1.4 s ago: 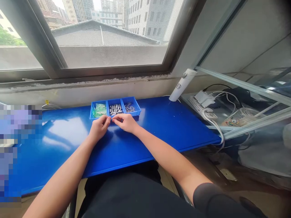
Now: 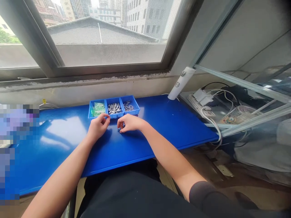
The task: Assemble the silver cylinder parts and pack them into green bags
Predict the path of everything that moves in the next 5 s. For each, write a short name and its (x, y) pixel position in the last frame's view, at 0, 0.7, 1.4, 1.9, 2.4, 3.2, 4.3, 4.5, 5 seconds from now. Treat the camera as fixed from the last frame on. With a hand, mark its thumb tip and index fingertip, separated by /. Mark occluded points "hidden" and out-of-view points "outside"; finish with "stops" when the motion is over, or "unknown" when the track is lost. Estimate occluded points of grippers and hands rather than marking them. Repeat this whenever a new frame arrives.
small silver cylinder pin: (112, 116) (112, 115) (112, 115) (112, 114) (113, 114) (128, 105) hidden hidden hidden
left hand: (109, 119)/(110, 119) (110, 119)/(110, 119) (111, 119)/(110, 118) (109, 118)/(110, 119) (111, 118)/(110, 118) (115, 124)/(116, 123) (112, 119)/(112, 119) (112, 120)/(112, 119) (110, 118)/(110, 117)
right hand: (122, 133)/(119, 130) (116, 124)/(112, 123) (113, 116)/(113, 115) (112, 114)/(115, 118) (113, 112)/(116, 119) (128, 103)/(127, 107) (111, 120)/(109, 118) (111, 120)/(110, 119) (113, 115)/(115, 117)

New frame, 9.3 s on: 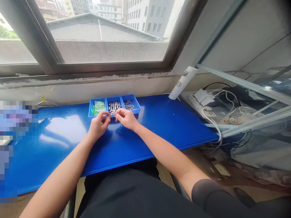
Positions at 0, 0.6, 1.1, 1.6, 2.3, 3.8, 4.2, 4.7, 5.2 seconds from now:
small silver cylinder pin: (112, 114) (113, 113) (113, 113) (111, 116) (127, 105) hidden hidden hidden hidden
left hand: (110, 117)/(110, 117) (111, 117)/(111, 116) (110, 117)/(111, 118) (107, 115)/(107, 121) (107, 116)/(107, 121) (110, 118)/(110, 124) (112, 124)/(114, 125) (112, 125)/(113, 126) (113, 126)/(114, 126)
right hand: (112, 115)/(115, 117) (115, 110)/(117, 119) (115, 110)/(117, 119) (111, 114)/(116, 122) (126, 103)/(126, 109) (120, 126)/(117, 124) (118, 125)/(114, 125) stops

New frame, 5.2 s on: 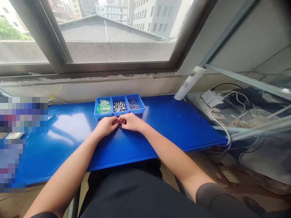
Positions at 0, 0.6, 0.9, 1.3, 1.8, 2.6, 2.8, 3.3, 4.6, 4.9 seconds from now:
small silver cylinder pin: hidden hidden (119, 118) (119, 111) stops
left hand: (118, 124)/(118, 124) (117, 124)/(116, 126) (117, 121)/(119, 121) (118, 119)/(118, 119) (115, 116)/(116, 117) (115, 115)/(115, 115) (115, 115)/(115, 115) (116, 115)/(115, 114) (116, 115)/(115, 116) (115, 115)/(115, 117)
right hand: (124, 125)/(117, 124) (123, 123)/(119, 123) (121, 119)/(119, 119) (122, 112)/(121, 112) (120, 114)/(120, 113) stops

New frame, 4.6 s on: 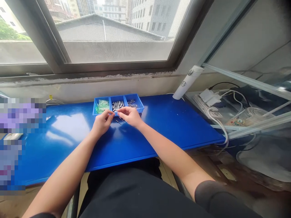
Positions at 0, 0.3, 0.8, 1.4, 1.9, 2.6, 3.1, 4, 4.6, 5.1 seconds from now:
small silver cylinder pin: (115, 112) (115, 111) (115, 111) (116, 111) (116, 112) (115, 111) (117, 110) (129, 105) hidden hidden
right hand: (116, 114)/(116, 112) (116, 114)/(116, 112) (116, 114)/(116, 113) (116, 114)/(116, 113) (116, 114)/(116, 115) (116, 111)/(118, 116) (120, 106)/(122, 113) (129, 103)/(128, 107) (122, 120)/(123, 119) (123, 118)/(121, 118)

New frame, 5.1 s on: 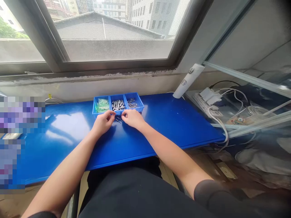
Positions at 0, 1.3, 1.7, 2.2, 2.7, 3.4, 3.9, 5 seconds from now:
right hand: (123, 117)/(122, 118) (118, 112)/(118, 114) (117, 113)/(117, 112) stops

